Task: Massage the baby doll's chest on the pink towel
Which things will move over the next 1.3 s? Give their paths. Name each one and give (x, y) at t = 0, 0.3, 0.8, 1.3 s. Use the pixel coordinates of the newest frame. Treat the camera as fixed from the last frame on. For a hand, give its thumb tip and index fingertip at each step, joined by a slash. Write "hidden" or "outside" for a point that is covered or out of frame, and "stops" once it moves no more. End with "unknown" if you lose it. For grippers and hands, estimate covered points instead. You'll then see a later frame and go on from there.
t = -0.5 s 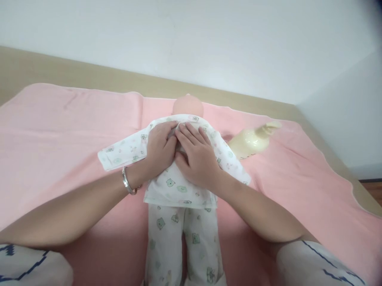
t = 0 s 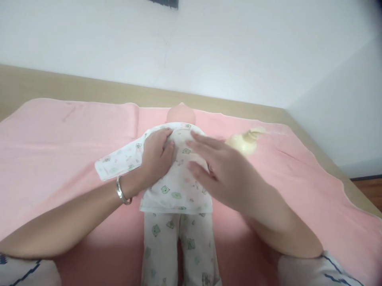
left hand: (173, 144)/(176, 132) (222, 132)/(227, 126) (224, 116)/(240, 123) (152, 85)/(184, 86)
right hand: (192, 162)/(183, 145) (280, 103)/(271, 84) (234, 113)/(226, 107) (232, 121)/(230, 113)

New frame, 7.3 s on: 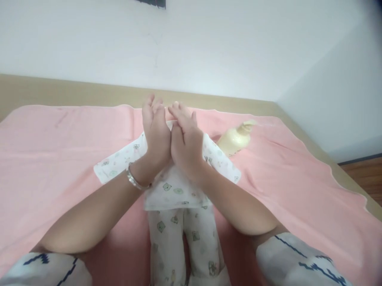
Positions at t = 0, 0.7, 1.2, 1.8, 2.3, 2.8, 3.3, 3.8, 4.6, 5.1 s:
right hand: (180, 123)/(164, 108) (176, 140)/(165, 136) (167, 174)/(165, 152) (170, 163)/(169, 143) (174, 151)/(172, 133) (173, 150)/(169, 132) (174, 149)/(168, 135) (180, 146)/(191, 129) (180, 141)/(183, 129) (176, 152)/(178, 136)

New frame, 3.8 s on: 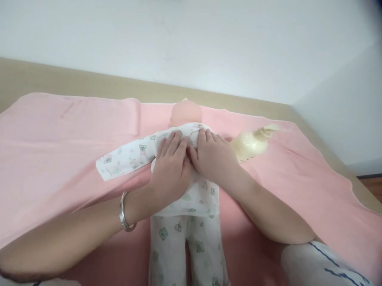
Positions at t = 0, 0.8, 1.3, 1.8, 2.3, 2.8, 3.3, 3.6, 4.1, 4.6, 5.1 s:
left hand: (184, 156)/(188, 138) (184, 150)/(184, 137) (179, 138)/(175, 127) (179, 138)/(176, 127) (179, 138)/(176, 127) (179, 138)/(177, 127) (179, 138)/(177, 127) (179, 138)/(177, 127) (179, 138)/(177, 128) (182, 146)/(180, 134) (183, 149)/(178, 135)
right hand: (189, 146)/(201, 129) (189, 141)/(193, 128) (185, 153)/(187, 136) (184, 144)/(189, 126) (184, 144)/(189, 126) (184, 144)/(189, 126) (184, 144)/(189, 126) (184, 144)/(189, 126) (185, 143)/(190, 126) (187, 147)/(192, 129) (189, 142)/(193, 126)

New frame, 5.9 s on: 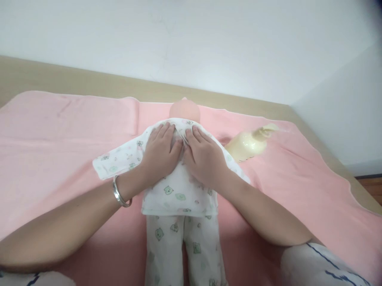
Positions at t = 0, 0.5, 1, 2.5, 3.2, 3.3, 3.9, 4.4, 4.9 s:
left hand: (179, 139)/(174, 127) (178, 139)/(174, 126) (182, 150)/(180, 134) (176, 143)/(182, 140) (177, 138)/(175, 128) (177, 139)/(175, 128) (179, 151)/(181, 135) (179, 144)/(180, 131) (182, 155)/(186, 141)
right hand: (186, 146)/(186, 130) (187, 142)/(188, 126) (187, 143)/(188, 126) (187, 146)/(190, 134) (185, 145)/(188, 127) (185, 145)/(188, 127) (185, 145)/(188, 129) (183, 156)/(184, 139) (187, 145)/(187, 131)

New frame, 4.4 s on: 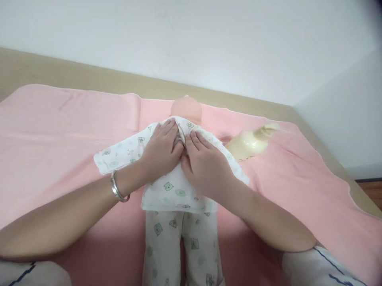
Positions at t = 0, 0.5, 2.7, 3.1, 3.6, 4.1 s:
left hand: (179, 140)/(181, 128) (182, 152)/(187, 138) (174, 134)/(175, 121) unknown
right hand: (183, 153)/(185, 136) (188, 142)/(188, 128) (178, 160)/(177, 133) (177, 158)/(175, 129) (183, 158)/(180, 126) (282, 86)/(289, 69)

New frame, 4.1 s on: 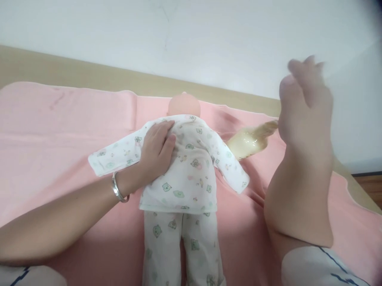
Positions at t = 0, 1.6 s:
left hand: (173, 134)/(176, 124) (195, 82)/(255, 108)
right hand: (285, 80)/(291, 63) (229, 109)/(234, 99)

